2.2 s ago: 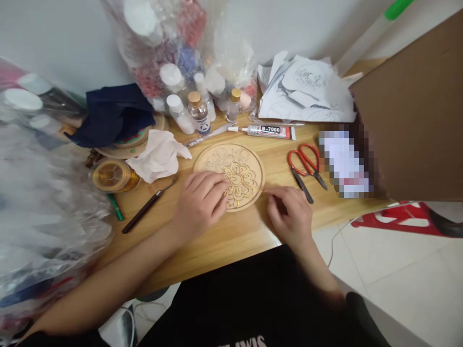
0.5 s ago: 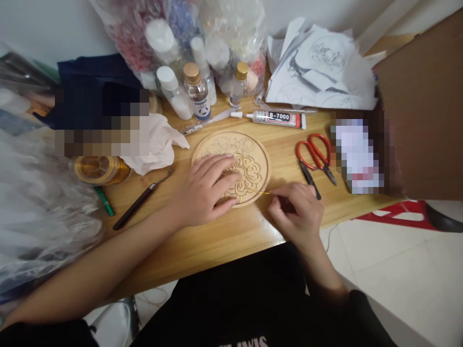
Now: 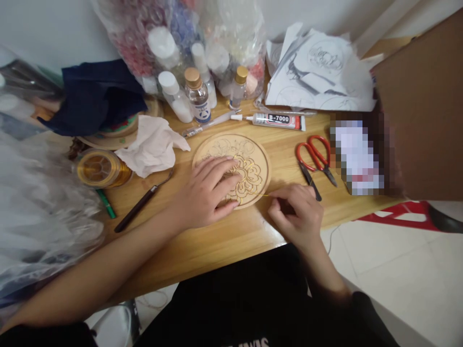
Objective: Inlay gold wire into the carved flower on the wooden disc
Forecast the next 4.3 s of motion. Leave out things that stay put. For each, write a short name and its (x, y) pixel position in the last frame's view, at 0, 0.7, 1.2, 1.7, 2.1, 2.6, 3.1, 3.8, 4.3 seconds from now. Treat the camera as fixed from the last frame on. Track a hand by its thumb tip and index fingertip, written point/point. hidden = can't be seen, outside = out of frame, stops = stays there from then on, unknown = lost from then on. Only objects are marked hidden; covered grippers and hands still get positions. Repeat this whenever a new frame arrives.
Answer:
left hand: (236, 200)/(242, 179) (233, 199)/(242, 179) (231, 191)/(244, 177) (227, 181)/(245, 177) (230, 185)/(244, 183) (233, 186)/(243, 187) (234, 187)/(244, 187) (238, 188)/(248, 186) (238, 189)/(248, 185)

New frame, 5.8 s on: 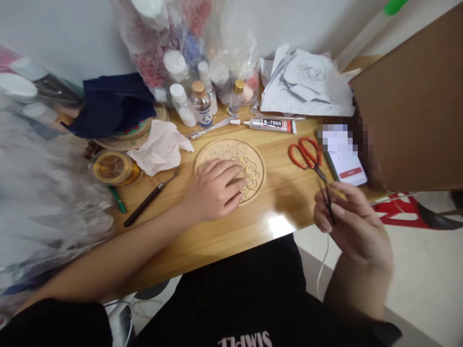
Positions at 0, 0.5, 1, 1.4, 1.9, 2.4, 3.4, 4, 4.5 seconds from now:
black tweezers: (328, 203) (302, 212) (299, 211) (293, 213) (291, 212) (283, 204) (270, 187) (270, 184) (270, 179)
right hand: (331, 204)/(333, 187) (298, 204)/(296, 196) (286, 204)/(280, 202) (284, 209)/(276, 208) (274, 205)/(268, 205) (263, 202)/(261, 188) (251, 186)/(247, 182) (252, 188)/(249, 183) (253, 184)/(246, 184)

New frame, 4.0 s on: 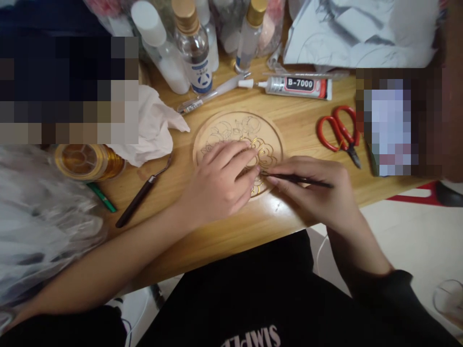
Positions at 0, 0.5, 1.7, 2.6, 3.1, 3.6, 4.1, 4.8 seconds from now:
black tweezers: (295, 178) (299, 174) (306, 176) (302, 174) (301, 172) (297, 174) stops
right hand: (270, 181)/(266, 175) (273, 178)/(262, 178) (283, 181)/(271, 179) (281, 180)/(270, 178) (283, 177)/(267, 186) (284, 171)/(268, 182) (282, 177)/(266, 179) (280, 178)/(267, 181)

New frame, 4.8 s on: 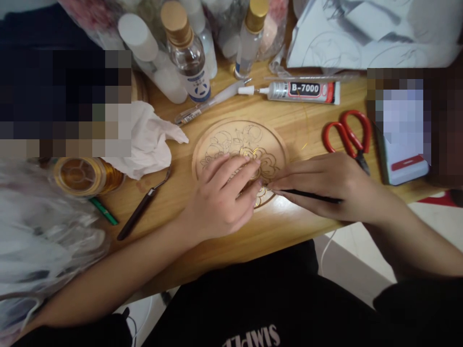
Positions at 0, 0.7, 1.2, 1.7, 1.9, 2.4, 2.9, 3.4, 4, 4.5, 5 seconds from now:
black tweezers: (304, 194) (311, 209) (297, 207) (300, 209) (300, 208) (296, 208) (296, 209) (297, 210) (294, 209) (292, 209) (297, 207)
thin gold wire strand: hidden hidden hidden hidden hidden (281, 169) (276, 145) (279, 145) (271, 148) (264, 151) (265, 143)
right hand: (282, 195)/(269, 196) (283, 199)/(282, 194) (274, 196)/(274, 193) (276, 195)/(275, 195) (276, 195)/(276, 194) (275, 198)/(272, 194) (276, 199)/(268, 195) (272, 196)/(271, 195) (270, 197)/(269, 195) (270, 198)/(269, 197) (273, 197)/(271, 193)

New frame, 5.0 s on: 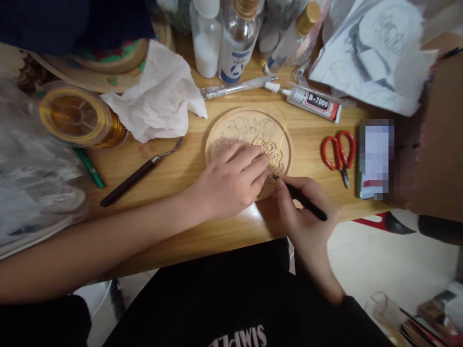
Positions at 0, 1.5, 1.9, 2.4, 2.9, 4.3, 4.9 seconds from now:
right hand: (279, 187)/(277, 183) (279, 189)/(272, 186) (282, 188)/(273, 186) (283, 189)/(276, 185) (282, 189)/(279, 183) (283, 191)/(275, 186) (282, 191)/(270, 188)

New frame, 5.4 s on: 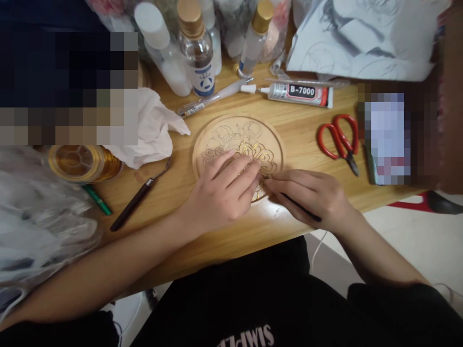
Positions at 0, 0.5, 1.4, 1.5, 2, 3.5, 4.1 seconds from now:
black tweezers: (292, 201) (294, 201) (290, 203) (290, 203) (290, 203) (300, 191) (303, 188)
right hand: (275, 191)/(263, 192) (277, 191)/(265, 188) (273, 192)/(269, 189) (272, 191)/(268, 189) (271, 191)/(268, 188) (280, 186)/(267, 186) (280, 185)/(270, 183)

